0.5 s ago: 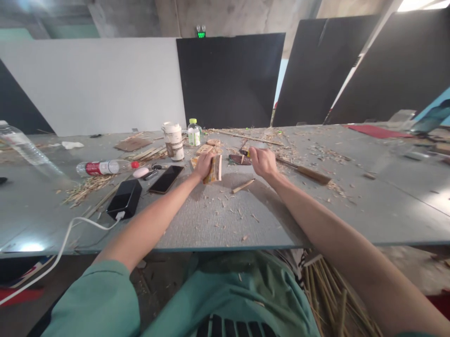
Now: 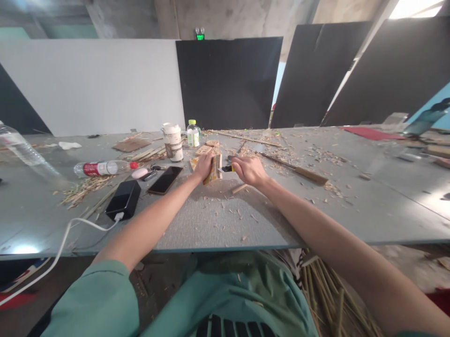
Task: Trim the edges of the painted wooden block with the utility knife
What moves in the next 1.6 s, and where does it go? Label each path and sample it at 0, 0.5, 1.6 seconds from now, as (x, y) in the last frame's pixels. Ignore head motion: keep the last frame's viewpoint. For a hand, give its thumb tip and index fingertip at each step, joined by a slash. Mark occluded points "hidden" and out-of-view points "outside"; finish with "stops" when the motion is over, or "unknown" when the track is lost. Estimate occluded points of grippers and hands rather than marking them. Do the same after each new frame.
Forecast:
painted wooden block: (214, 168) hidden (223, 177)
yellow and black utility knife: (232, 168) (254, 146) (251, 153)
right hand: (233, 164)/(235, 171) (258, 142)/(253, 156) (253, 145)/(253, 161)

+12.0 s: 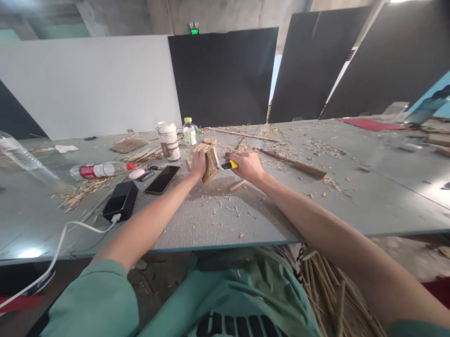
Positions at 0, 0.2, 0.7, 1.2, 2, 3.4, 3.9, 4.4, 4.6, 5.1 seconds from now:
painted wooden block: hidden (213, 162) (225, 174) (217, 166) hidden (213, 166) (232, 190) (214, 167) (214, 167) (222, 169)
yellow and black utility knife: (233, 164) (234, 164) (254, 147) (235, 165) (236, 154) (232, 165) (260, 138) (235, 161) (235, 163) (241, 162)
right hand: (233, 163)/(229, 163) (234, 163)/(229, 162) (249, 149)/(251, 153) (235, 163)/(231, 163) (236, 154)/(235, 155) (233, 165)/(228, 162) (254, 141)/(254, 146) (233, 162)/(231, 161) (233, 164)/(229, 162) (238, 158)/(234, 160)

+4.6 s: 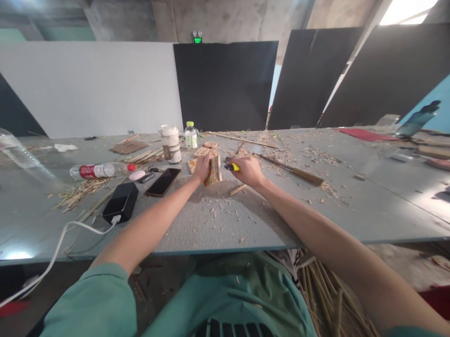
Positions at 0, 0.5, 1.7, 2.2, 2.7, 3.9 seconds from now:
painted wooden block: (214, 170) (223, 173) (217, 168) (229, 178) hidden (220, 172)
yellow and black utility knife: (235, 168) (241, 166) (237, 165) (247, 153) (235, 166) (236, 165)
left hand: (214, 153)/(214, 160) (219, 158)/(217, 169) (216, 154)/(215, 160) (232, 164)/(228, 176) unknown
right hand: (234, 168)/(229, 167) (239, 163)/(235, 164) (234, 166)/(232, 164) (246, 153)/(245, 155) (234, 166)/(232, 166) (233, 166)/(232, 166)

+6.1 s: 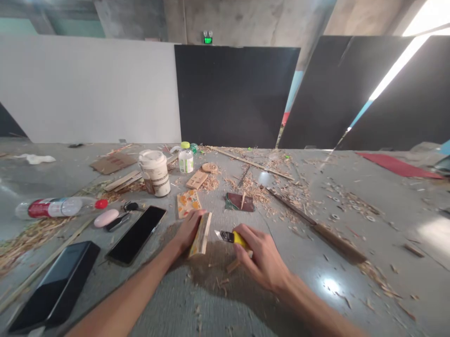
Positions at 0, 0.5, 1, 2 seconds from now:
right hand: (235, 245)/(238, 249) (229, 250)/(232, 252) (230, 242)/(233, 245) (238, 231)/(246, 245)

